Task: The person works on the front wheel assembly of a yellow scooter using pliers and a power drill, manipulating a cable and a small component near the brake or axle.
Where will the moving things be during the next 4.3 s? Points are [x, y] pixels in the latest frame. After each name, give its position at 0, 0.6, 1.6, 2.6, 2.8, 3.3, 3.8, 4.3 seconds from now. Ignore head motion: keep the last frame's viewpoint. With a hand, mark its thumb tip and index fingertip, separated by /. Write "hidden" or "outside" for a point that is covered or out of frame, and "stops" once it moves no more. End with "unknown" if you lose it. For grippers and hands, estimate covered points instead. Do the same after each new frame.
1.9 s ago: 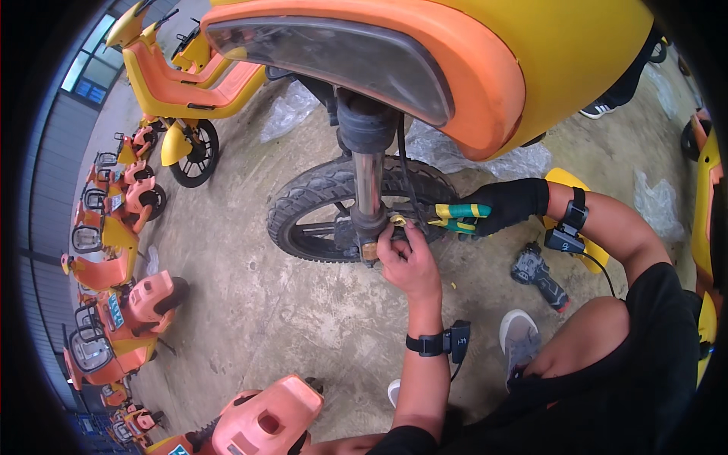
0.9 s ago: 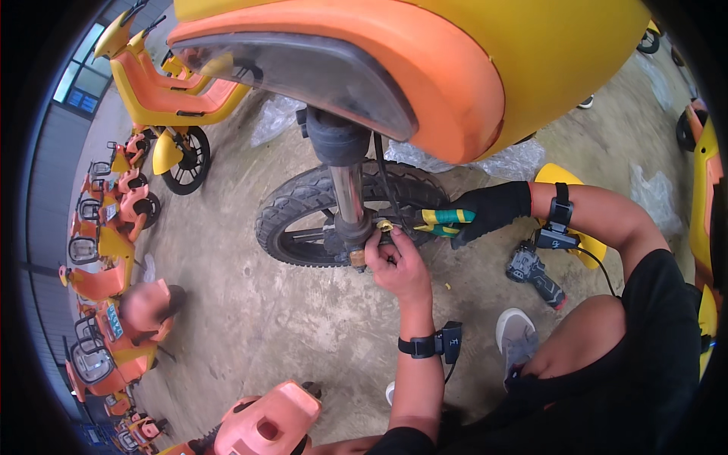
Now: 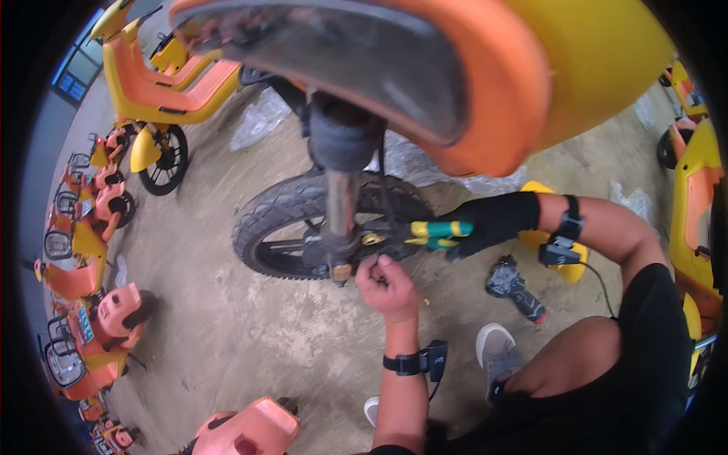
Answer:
green and yellow pliers: [421, 233] [417, 226] [411, 228] [429, 225] [414, 240] [399, 229] [403, 236] [407, 224]
black brake cable: [383, 188] [380, 187] [372, 212] [409, 195] hidden hidden hidden hidden
left hand: [384, 258]/[374, 257] [380, 260]/[371, 259] [398, 258]/[389, 242] [413, 252]/[405, 237] [402, 256]/[396, 244] [387, 258]/[386, 244] [371, 245]/[364, 242] [372, 241]/[367, 241]
right hand: [459, 259]/[432, 242] [469, 245]/[474, 242] [465, 252]/[463, 243] [470, 250]/[430, 221] [444, 269]/[411, 242] [450, 249]/[448, 238] [441, 266]/[438, 255] [451, 251]/[454, 240]

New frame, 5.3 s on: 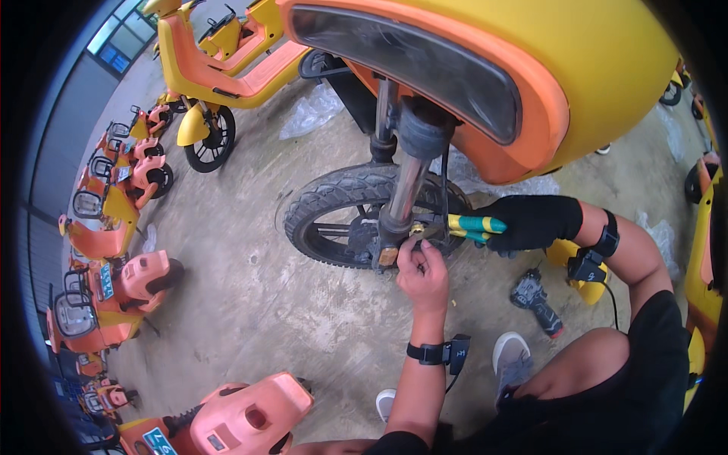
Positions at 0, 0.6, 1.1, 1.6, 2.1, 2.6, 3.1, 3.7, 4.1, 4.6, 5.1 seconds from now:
green and yellow pliers: [457, 225] [455, 237] [461, 227] [461, 229] [457, 243] [468, 219] [465, 238] [469, 235] [465, 226] [456, 240] [465, 222]
black brake cable: [445, 191] [423, 200] [431, 187] [432, 186] [443, 190] [443, 190] [460, 182] [467, 177] [455, 183] [441, 186] [456, 178]
left hand: [426, 243]/[413, 237] [439, 253]/[434, 241] [432, 253]/[425, 246] [412, 259]/[406, 251] [425, 244]/[404, 236] [431, 236]/[407, 228] [449, 252]/[440, 240] [449, 250]/[442, 236] [442, 254]/[435, 241] [440, 253]/[435, 239] [434, 254]/[432, 244]
right hand: [490, 248]/[464, 232] [482, 261]/[466, 245] [503, 251]/[484, 241] [491, 252]/[461, 228] [480, 272]/[451, 239] [505, 245]/[501, 235] [481, 264]/[459, 243] [492, 265]/[468, 240] [495, 253]/[476, 232] [473, 265]/[453, 245] [498, 249]/[479, 232]

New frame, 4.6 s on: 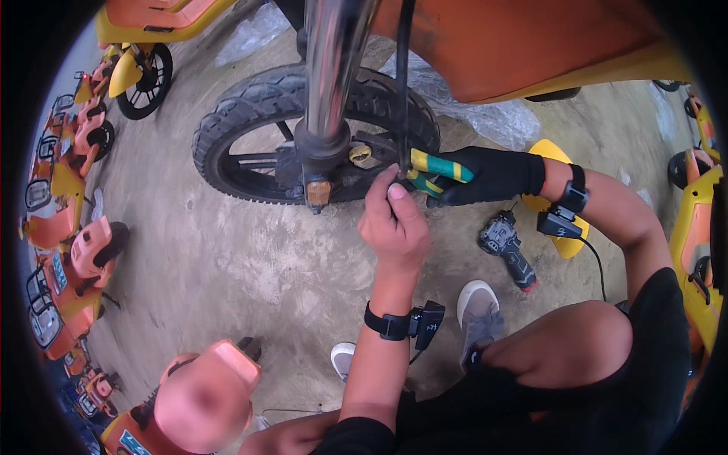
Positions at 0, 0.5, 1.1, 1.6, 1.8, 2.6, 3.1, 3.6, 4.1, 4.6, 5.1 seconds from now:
green and yellow pliers: [421, 168] [435, 145] [426, 166] [425, 161] [424, 163] [428, 162] [429, 168] [411, 168] [436, 154] [423, 165] [416, 162]
black brake cable: [403, 97] [422, 87] [418, 89] [413, 91] [416, 94] hidden hidden [385, 109] [418, 92] [414, 96] [396, 80]
left hand: [399, 185]/[391, 166] [390, 186]/[387, 173] [379, 189]/[380, 180] [381, 186]/[382, 179] [387, 186]/[386, 178] [393, 173]/[392, 165] [389, 174]/[387, 167] [385, 179]/[381, 170] [399, 177]/[393, 165] [396, 181]/[389, 170] [391, 186]/[386, 168]
right hand: [443, 203]/[415, 175] [480, 185]/[454, 161] [444, 202]/[415, 171] [450, 198]/[424, 170] [451, 198]/[425, 173] [442, 198]/[425, 180] [442, 203]/[422, 181] [434, 198]/[410, 175] [473, 182]/[437, 153] [458, 202]/[418, 161] [444, 198]/[409, 158]

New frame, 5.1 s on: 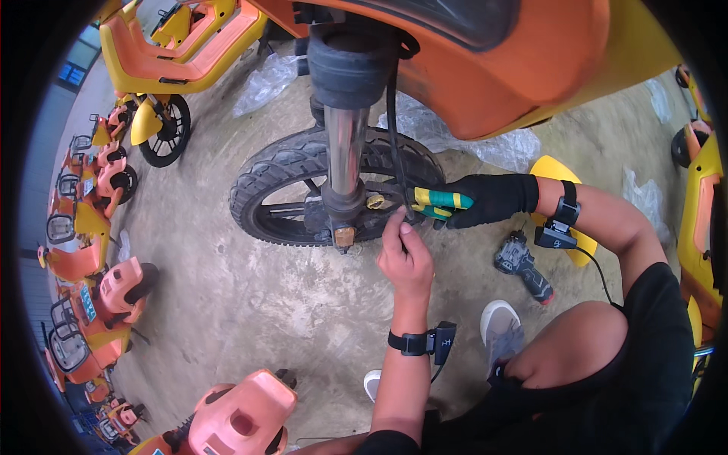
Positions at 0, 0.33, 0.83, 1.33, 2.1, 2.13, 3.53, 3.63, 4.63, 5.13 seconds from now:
green and yellow pliers: [423, 201] [421, 199] [425, 196] [461, 217] [492, 237] [493, 237] [396, 282] [403, 275] [383, 254] [387, 249]
left hand: [404, 225]/[398, 210] [402, 225]/[394, 213] [394, 221]/[375, 212] [386, 205]/[367, 203] [389, 190]/[371, 202] [389, 191]/[372, 202] [417, 329]/[397, 321] [402, 327]/[390, 329] [387, 283]/[372, 307] [387, 261]/[388, 297]
right hand: [451, 229]/[417, 199] [453, 219]/[433, 206] [470, 219]/[434, 191] [486, 241]/[458, 205] [509, 272]/[486, 241] [509, 272]/[486, 241] [418, 314]/[414, 315] [414, 295]/[409, 298] [400, 249]/[393, 267] [406, 253]/[396, 267]

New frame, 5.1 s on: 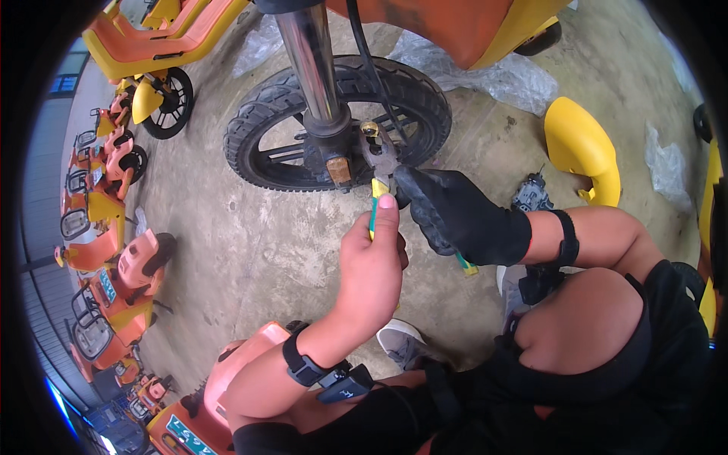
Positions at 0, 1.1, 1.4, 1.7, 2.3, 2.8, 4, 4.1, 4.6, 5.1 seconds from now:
green and yellow pliers: [387, 182] [405, 188] [404, 190] [395, 176] [392, 182] [397, 180] [389, 184] [382, 183] [410, 197] [383, 180]
left hand: [385, 194]/[389, 236] [398, 203]/[415, 239] [403, 210]/[411, 239] [392, 194]/[401, 226] [389, 198]/[398, 231] [396, 195]/[406, 232] [383, 199]/[388, 241] [374, 202]/[378, 243] [409, 223]/[404, 249] [394, 202]/[378, 225]
right hand: [407, 186]/[399, 202] [412, 194]/[416, 202] [418, 180]/[417, 199] [413, 172]/[397, 182] [405, 175]/[401, 192] [411, 170]/[407, 195] [411, 170]/[407, 207] [397, 175]/[391, 210] [414, 195]/[420, 213] [394, 168]/[381, 183]

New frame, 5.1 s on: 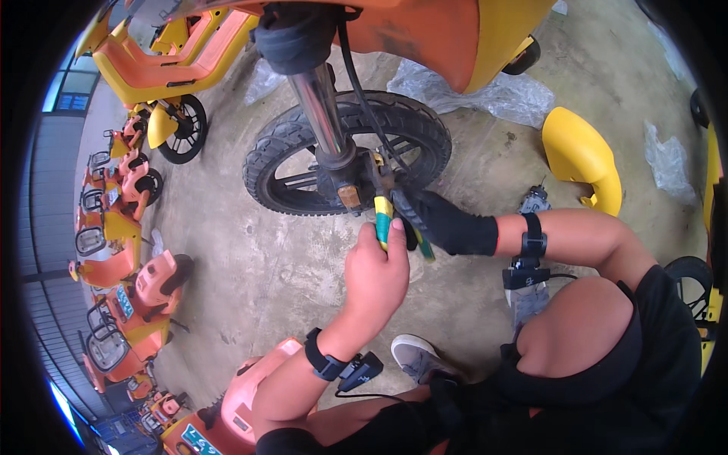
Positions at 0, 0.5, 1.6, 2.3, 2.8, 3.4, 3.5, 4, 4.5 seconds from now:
green and yellow pliers: [388, 202] [402, 197] [410, 194] [393, 194] [398, 195] [400, 197] [402, 198] [390, 193] [405, 194]
left hand: [399, 223]/[385, 244] [429, 218]/[413, 238] [428, 208]/[412, 225] [422, 194]/[434, 219] [422, 207]/[424, 216] [423, 210]/[422, 216] [426, 210]/[425, 221] [418, 185]/[437, 217] [426, 196]/[423, 213]
right hand: [397, 191]/[387, 205] [419, 201]/[397, 216] [428, 272]/[403, 218] [398, 275]/[390, 254] [416, 291]/[402, 247] [428, 294]/[405, 245] [426, 293]/[405, 248] [423, 274]/[408, 254] [423, 271]/[413, 255]

